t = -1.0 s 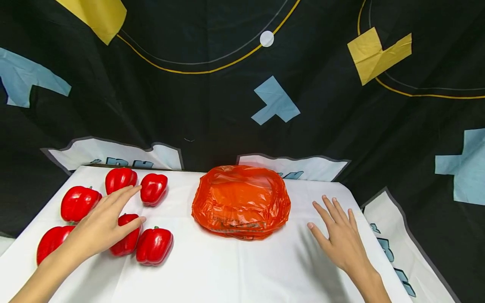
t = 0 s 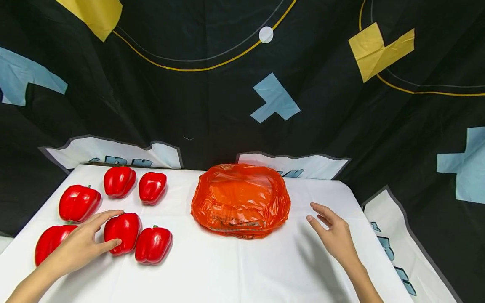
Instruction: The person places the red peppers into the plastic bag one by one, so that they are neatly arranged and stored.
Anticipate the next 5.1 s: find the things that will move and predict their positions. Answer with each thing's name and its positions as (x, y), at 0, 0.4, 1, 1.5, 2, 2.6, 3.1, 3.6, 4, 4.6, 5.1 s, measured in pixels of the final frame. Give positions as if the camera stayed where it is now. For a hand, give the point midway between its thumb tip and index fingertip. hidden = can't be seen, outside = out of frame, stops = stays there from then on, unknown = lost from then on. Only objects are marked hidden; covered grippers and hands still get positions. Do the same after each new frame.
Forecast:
red bell pepper: (123, 232) (123, 232) (123, 232) (123, 233) (123, 232) (138, 206) (178, 191) (210, 183) (237, 188) (254, 186) (257, 187)
left hand: (118, 228) (119, 229) (119, 227) (115, 228) (115, 227) (130, 200) (168, 186) (202, 178) (227, 183) (245, 181) (248, 180)
right hand: (303, 210) (294, 210) (283, 207) (277, 209) (276, 209) (277, 209) (276, 208) (275, 208) (275, 207) stops

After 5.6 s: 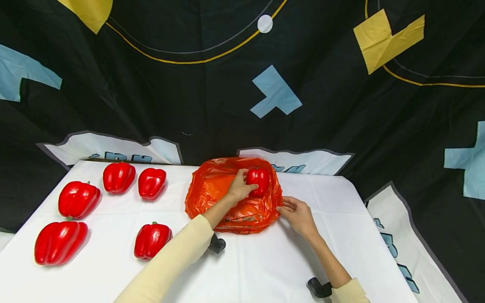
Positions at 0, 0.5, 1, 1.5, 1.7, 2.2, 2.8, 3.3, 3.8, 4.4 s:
left hand: (247, 177) (247, 176) (245, 175) (237, 173) (224, 175) (174, 190) (143, 217) (142, 227) (142, 230) (142, 232)

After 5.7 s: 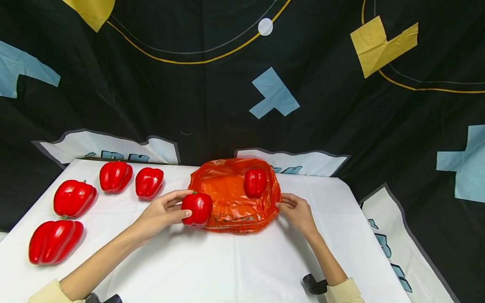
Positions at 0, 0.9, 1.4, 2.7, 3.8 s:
red bell pepper: (197, 209) (228, 184) (233, 182) (235, 180) (236, 179)
left hand: (186, 201) (221, 178) (226, 175) (226, 172) (200, 177)

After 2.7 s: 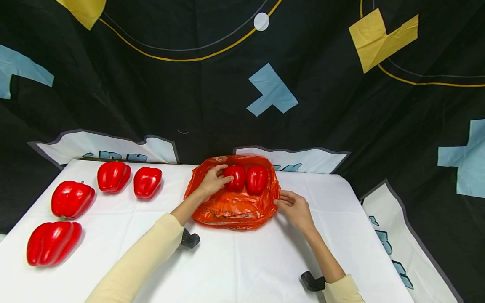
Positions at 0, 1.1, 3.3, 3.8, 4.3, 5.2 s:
red bell pepper: (54, 243) (54, 243) (54, 243) hidden hidden (172, 195)
left hand: (225, 171) (198, 177) unknown

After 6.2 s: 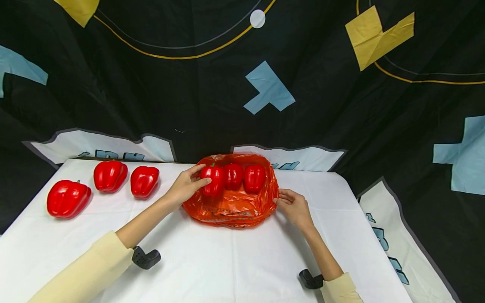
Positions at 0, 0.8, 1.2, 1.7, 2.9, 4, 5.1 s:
left hand: (203, 172) (202, 166) (202, 166) (201, 167) (193, 168) (80, 170) (51, 189)

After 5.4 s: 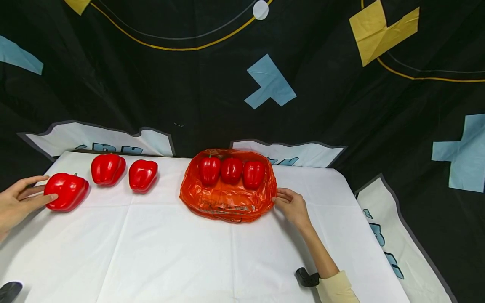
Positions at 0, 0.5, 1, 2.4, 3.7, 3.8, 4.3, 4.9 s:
red bell pepper: (66, 192) (65, 192) (73, 184) (209, 182) (250, 196) (251, 197) stops
left hand: (46, 182) (47, 183) (57, 175) (198, 176) (239, 191) stops

